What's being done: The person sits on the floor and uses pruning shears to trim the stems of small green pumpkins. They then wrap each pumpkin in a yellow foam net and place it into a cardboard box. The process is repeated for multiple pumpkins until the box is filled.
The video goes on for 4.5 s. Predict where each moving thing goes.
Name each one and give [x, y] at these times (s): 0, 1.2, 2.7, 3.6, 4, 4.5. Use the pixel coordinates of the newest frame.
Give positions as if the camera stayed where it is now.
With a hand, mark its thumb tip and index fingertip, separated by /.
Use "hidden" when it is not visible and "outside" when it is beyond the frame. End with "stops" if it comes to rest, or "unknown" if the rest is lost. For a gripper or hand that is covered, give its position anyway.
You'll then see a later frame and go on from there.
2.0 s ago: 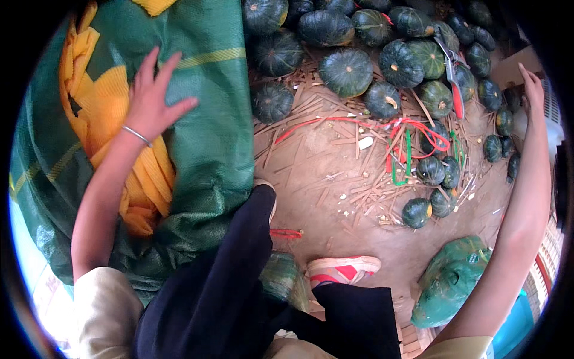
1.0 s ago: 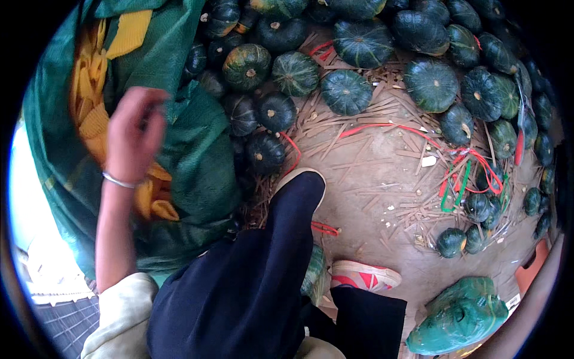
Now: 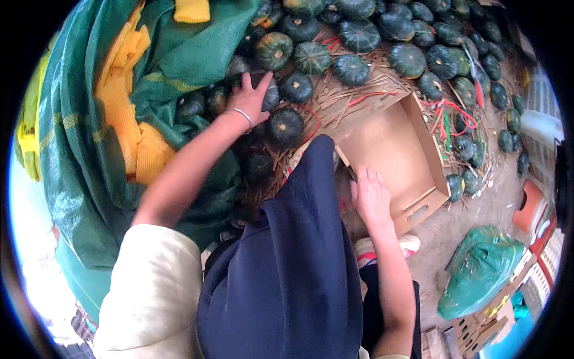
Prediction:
shallow cardboard box: [393, 163] [405, 141] stops
red-handled pruning shears: [475, 76] [475, 76] [436, 118] [369, 122] [356, 139] [352, 120]
grey-green pumpkin: [262, 92] [410, 131] [406, 119] stops
green pumpkin with orange patch: [274, 51] [274, 51] [310, 93] [303, 94] [293, 87] [303, 101]
left hand: [260, 112]/[266, 76] [326, 85]/[332, 59] [286, 61]/[324, 65] [272, 62]/[322, 68] [255, 65]/[299, 69] [284, 65]/[316, 83]
right hand: [355, 189]/[358, 176] [413, 134]/[423, 134] [424, 137]/[434, 108] [360, 146]/[377, 102] [360, 164]/[367, 120] [374, 128]/[357, 98]

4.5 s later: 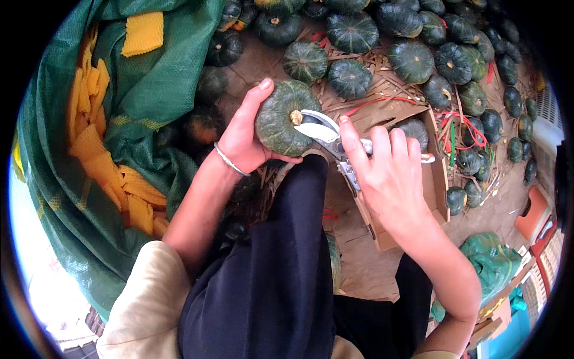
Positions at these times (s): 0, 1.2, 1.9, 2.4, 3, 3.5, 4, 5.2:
green woven sack: [112, 139] [86, 157] [71, 149] stops
red-handled pruning shears: [343, 148] [405, 175] [361, 166] [361, 179] [407, 200] [412, 192] [355, 143] [388, 178]
green pumpkin with orange patch: [288, 118] [359, 153] stops
dark green pumpkin: hidden [144, 60] [144, 60] [155, 61] [373, 195] [386, 178] stops
large green pumpkin: [280, 4] [280, 4] [280, 4] [280, 4] [280, 4] [303, 18] [308, 93] [343, 166]
left hand: [261, 82]/[303, 97] [82, 65]/[68, 60] [199, 66]/[188, 32] [144, 64]/[165, 45] [334, 118]/[345, 94] outside/[319, 1] [284, 54]/[324, 64] [338, 174]/[346, 133]
right hand: [368, 155]/[350, 122] [386, 183]/[413, 164] [348, 186]/[373, 153] [348, 198]/[373, 164] [384, 196]/[406, 186] [399, 189]/[424, 182] [371, 165]/[372, 126] [353, 181]/[381, 158]

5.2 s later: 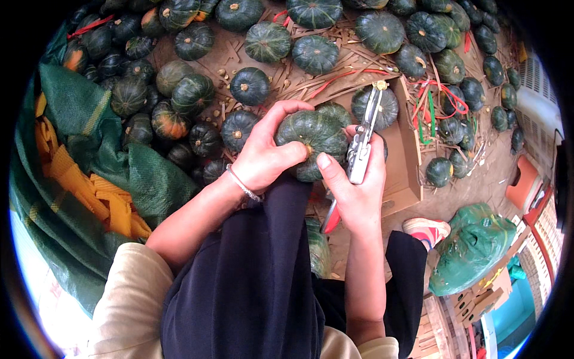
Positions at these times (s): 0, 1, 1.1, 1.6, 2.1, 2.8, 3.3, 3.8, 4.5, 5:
red-handled pruning shears: [361, 151] [394, 215] [439, 228] [417, 169] [309, 160] [289, 166] [278, 145] [283, 168] [299, 147] [409, 187]
large green pumpkin: [311, 144] [388, 181] [461, 194] hidden hidden hidden hidden hidden hidden hidden
small green pumpkin: [139, 130] [142, 129] [144, 119] [245, 136] [258, 116] [228, 125] [233, 128] [215, 118] [223, 133] [392, 181]
left hand: [306, 152]/[311, 109] [145, 133]/[132, 114] [146, 123]/[144, 105] [218, 100]/[253, 98] [234, 84]/[271, 84] [198, 95]/[241, 95] [202, 98]/[256, 106] [179, 89]/[234, 89] [191, 104]/[236, 102] [333, 108]/[330, 91]
right hand: [322, 157]/[352, 130] [400, 191]/[397, 180] [470, 201]/[462, 188] [395, 179]/[419, 160] [314, 187]/[328, 140] [310, 193]/[302, 141] [300, 164]/[295, 126] [307, 194]/[296, 147] [269, 167]/[287, 138] [391, 185]/[420, 178]

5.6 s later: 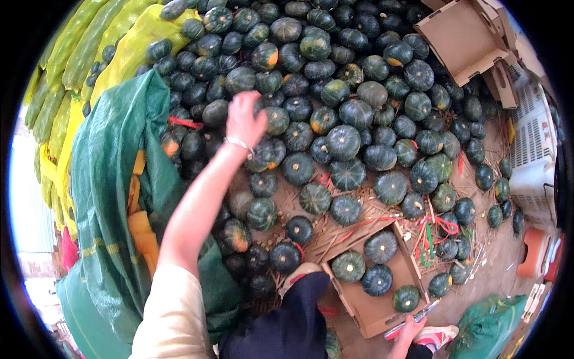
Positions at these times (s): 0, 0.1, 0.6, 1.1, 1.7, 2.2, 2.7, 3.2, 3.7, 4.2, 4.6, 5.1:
red-handled pruning shears: [413, 320] [419, 315] [431, 315] [430, 316] [429, 312] [429, 314] [406, 324] [411, 336] [403, 334] stops
striped green and orange pumpkin: [265, 57] [265, 57] [264, 59] [278, 108] [286, 105] hidden hidden hidden hidden hidden hidden hidden
dark green pumpkin: hidden hidden hidden hidden [282, 59] [328, 128] [372, 313] [390, 317] stops
yellow foam net: hidden hidden hidden hidden hidden hidden hidden hidden hidden [135, 234] [121, 215] [326, 289]
left hand: [261, 112]/[258, 96] [253, 83]/[245, 67] [265, 72]/[253, 49] [261, 96]/[275, 88] [293, 78]/[286, 50] [301, 105]/[343, 113] [318, 258]/[325, 252] [225, 224]/[228, 211] [134, 215]/[135, 203] [132, 214]/[139, 207] [112, 201]/[119, 191] [337, 269]/[356, 245]
right hand: [407, 316]/[419, 309] [411, 314]/[423, 307] [417, 323]/[434, 319] [416, 323]/[434, 319] [412, 327]/[434, 316] [404, 323]/[424, 308] [368, 314]/[390, 304] [406, 330]/[421, 323] [408, 316]/[422, 310] [331, 315]/[340, 301] [344, 320]/[353, 307] [334, 289]/[365, 265]

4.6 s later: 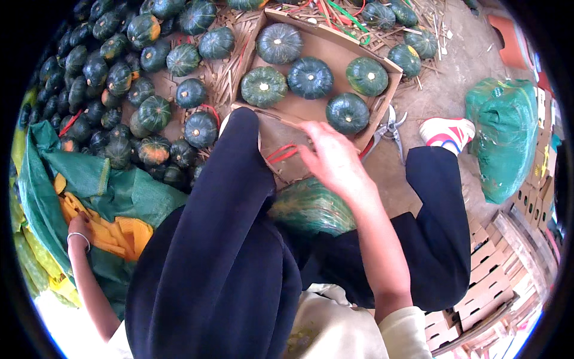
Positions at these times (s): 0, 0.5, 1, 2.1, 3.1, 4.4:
dark green pumpkin: [310, 78] [310, 78] [310, 78] [310, 78] [310, 78] [286, 98]
yellow foam net: [100, 233] [210, 119] [241, 138] [252, 95] [319, 106] [282, 96]
yellow foam net: hidden [203, 148] [221, 132] [206, 144] stops
left hand: [87, 232]/[85, 220] [202, 89]/[201, 52] [258, 174]/[266, 149] [244, 95]/[246, 79] [301, 108]/[301, 105] [271, 107]/[270, 73]
right hand: [305, 150]/[305, 130] [222, 113]/[228, 61] [266, 158]/[264, 135] [293, 75]/[302, 58] [343, 73]/[338, 76] [297, 135]/[324, 78]

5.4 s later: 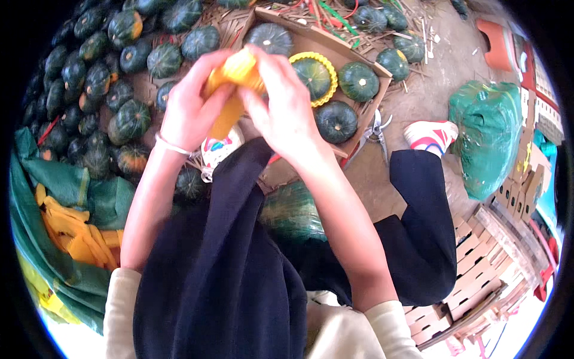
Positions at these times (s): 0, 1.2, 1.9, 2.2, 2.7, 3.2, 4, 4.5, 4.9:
green pumpkin with orange patch: hidden [242, 95] [247, 134] [248, 108] [259, 118] [251, 140] [264, 127] [272, 107] [275, 120]
yellow foam net: [233, 85] [253, 106] [245, 130] [245, 109] [254, 116] [270, 109] [261, 123] [266, 108] [270, 120]
left hand: [226, 86]/[224, 61] [233, 102]/[231, 104] [201, 91]/[232, 87] [232, 120]/[232, 84] [241, 131]/[229, 77] [236, 106]/[251, 81] [233, 100]/[252, 92] [218, 106]/[233, 102] [216, 107]/[228, 102]
right hand: [251, 89]/[266, 50] [265, 77]/[273, 73] [289, 83]/[279, 97] [269, 115]/[278, 77] [274, 111]/[277, 88] [261, 142]/[271, 97] [296, 109]/[298, 91] [281, 138]/[309, 82] [285, 128]/[302, 90]

